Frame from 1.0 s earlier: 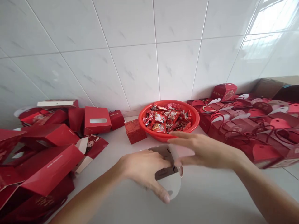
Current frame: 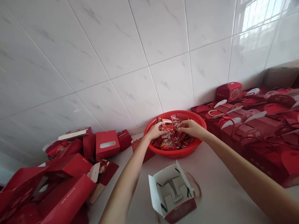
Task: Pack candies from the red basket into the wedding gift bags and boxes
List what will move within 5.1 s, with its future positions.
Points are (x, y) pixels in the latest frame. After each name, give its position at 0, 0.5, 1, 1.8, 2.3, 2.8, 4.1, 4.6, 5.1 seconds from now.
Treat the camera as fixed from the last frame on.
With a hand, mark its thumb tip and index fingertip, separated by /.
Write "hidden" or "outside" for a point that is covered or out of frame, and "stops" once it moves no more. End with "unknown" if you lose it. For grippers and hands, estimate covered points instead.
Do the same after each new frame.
red gift box with twine handles: (173, 195) (173, 195) (173, 195) (173, 195) (173, 195) (173, 195) (173, 195) (173, 195) (169, 185)
red and gold snack packet: hidden (179, 126) (180, 118) (182, 120) (184, 121) (185, 121) (187, 117) (188, 119) (171, 125)
small red wrapped candies: hidden hidden hidden (159, 126) (156, 124) (170, 125) (170, 116) (169, 175) (169, 177)
left hand: (168, 132)/(167, 124) (169, 132)/(170, 125) (167, 130)/(168, 124) (161, 130)/(163, 126) (157, 123)/(159, 121) (168, 128)/(171, 129) (170, 114)/(172, 116) (168, 164)/(173, 163) (157, 168)/(164, 163)
right hand: (178, 130)/(178, 130) (178, 129)/(178, 126) (183, 114)/(187, 118) (181, 122)/(184, 117) (183, 116)/(186, 114) (180, 119)/(184, 115) (188, 115)/(191, 116) (187, 116)/(191, 116) (171, 125)/(170, 121)

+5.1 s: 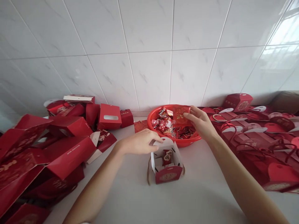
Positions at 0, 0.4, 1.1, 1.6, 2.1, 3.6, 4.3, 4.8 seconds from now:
red gift box with twine handles: (166, 164) (164, 166) (162, 166) (164, 166) (162, 166) (163, 168) (161, 168) (170, 168)
red and gold snack packet: (181, 114) (162, 148) (163, 159) (164, 160) hidden hidden hidden hidden
left hand: (158, 148)/(165, 146) (153, 151)/(161, 148) (150, 153)/(167, 142) (159, 162)/(166, 143) (169, 164)/(166, 157) (162, 167)/(159, 156) (165, 156)/(167, 144) (178, 161)/(182, 127)
right hand: (183, 114)/(182, 111) (166, 143)/(158, 133) (168, 155)/(168, 162) (175, 158)/(177, 155) (165, 170)/(174, 167) (169, 171)/(182, 174) (173, 150)/(169, 143) (167, 143)/(169, 147)

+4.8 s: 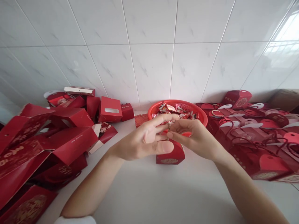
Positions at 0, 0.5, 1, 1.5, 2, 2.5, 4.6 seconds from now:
red gift box with twine handles: (170, 152) (172, 156) (172, 156) (174, 155) (176, 156) (195, 161) hidden
left hand: (177, 145)/(182, 118) (176, 151)/(175, 130) (170, 153)/(166, 148) (174, 153)/(168, 146) (179, 155)/(170, 145) (172, 129)/(170, 131) (171, 137)/(171, 132)
right hand: (167, 133)/(169, 137) (173, 132)/(175, 138) (176, 142)/(179, 145) (178, 139)/(184, 142) (180, 137)/(185, 141) (201, 124)/(206, 131) (275, 104)/(277, 102)

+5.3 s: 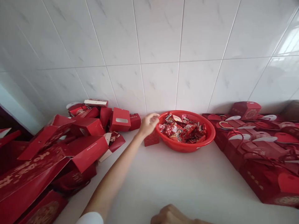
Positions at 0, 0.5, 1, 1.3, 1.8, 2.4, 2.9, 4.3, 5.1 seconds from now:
red gift box with red cord handles: (135, 121) (132, 121) (143, 109) (160, 114) (183, 136) (179, 164) (180, 162) (185, 170) (183, 169)
red box with a window: (121, 120) (121, 120) (122, 122) (134, 121) stops
left hand: (157, 120)/(160, 117) (143, 117)/(136, 113) (145, 111)/(137, 102) (156, 124)/(144, 104) (169, 148)/(169, 125) (176, 151)/(169, 159) (172, 154)/(168, 154) (176, 175)/(182, 147) (170, 137)/(171, 134)

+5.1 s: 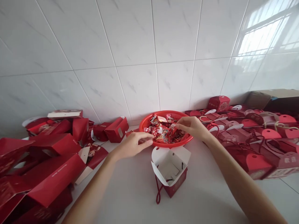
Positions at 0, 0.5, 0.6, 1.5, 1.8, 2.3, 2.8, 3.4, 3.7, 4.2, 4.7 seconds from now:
red patterned snack packet: hidden hidden hidden hidden hidden (168, 124) (172, 119) (174, 115) (169, 117) (177, 110) (178, 110)
small red wrapped candies: hidden hidden hidden hidden hidden hidden hidden (158, 113) (158, 114) (158, 127) (157, 122)
left hand: (154, 141)/(155, 138) (162, 131)/(163, 123) (164, 128)/(164, 120) (166, 125)/(165, 119) (164, 145)/(167, 137) (167, 129)/(162, 127) (164, 144)/(165, 139) (166, 116)/(158, 110) (166, 111)/(162, 115) (156, 133)/(161, 130) (151, 127)/(158, 122)
right hand: (175, 125)/(176, 128) (171, 121)/(172, 122) (170, 122)/(172, 121) (173, 118)/(179, 117) (173, 120)/(177, 117) (165, 127)/(167, 127) (175, 117)/(179, 119) (176, 114)/(177, 114) (169, 116)/(168, 116) (179, 108)/(181, 111) (180, 107)/(183, 111)

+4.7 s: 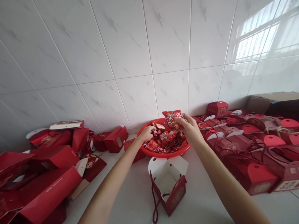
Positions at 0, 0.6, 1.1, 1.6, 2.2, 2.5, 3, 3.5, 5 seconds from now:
red gift box with red cord handles: (168, 185) (168, 185) (168, 185) (168, 185) (168, 188) (168, 188) (167, 188) (168, 189) (163, 196)
red patterned snack packet: (173, 119) (171, 121) (170, 121) (164, 137) (168, 162) (167, 177) (167, 187) (167, 187) hidden
small red wrapped candies: (155, 131) (155, 131) (158, 132) (167, 185) (167, 185) (167, 185) hidden hidden hidden
left hand: (150, 136)/(157, 131) (154, 135)/(158, 129) (154, 136)/(159, 132) (158, 165)/(159, 166) (149, 193)/(156, 172) (147, 194)/(156, 175) (148, 194)/(156, 170) (147, 211)/(155, 179) unknown
right hand: (174, 117)/(178, 120) (172, 118)/(176, 121) (171, 120)/(175, 122) (167, 146)/(172, 142) (169, 162)/(162, 161) (166, 170)/(160, 174) (168, 168)/(160, 163) (176, 182)/(176, 172) (168, 191)/(177, 189)

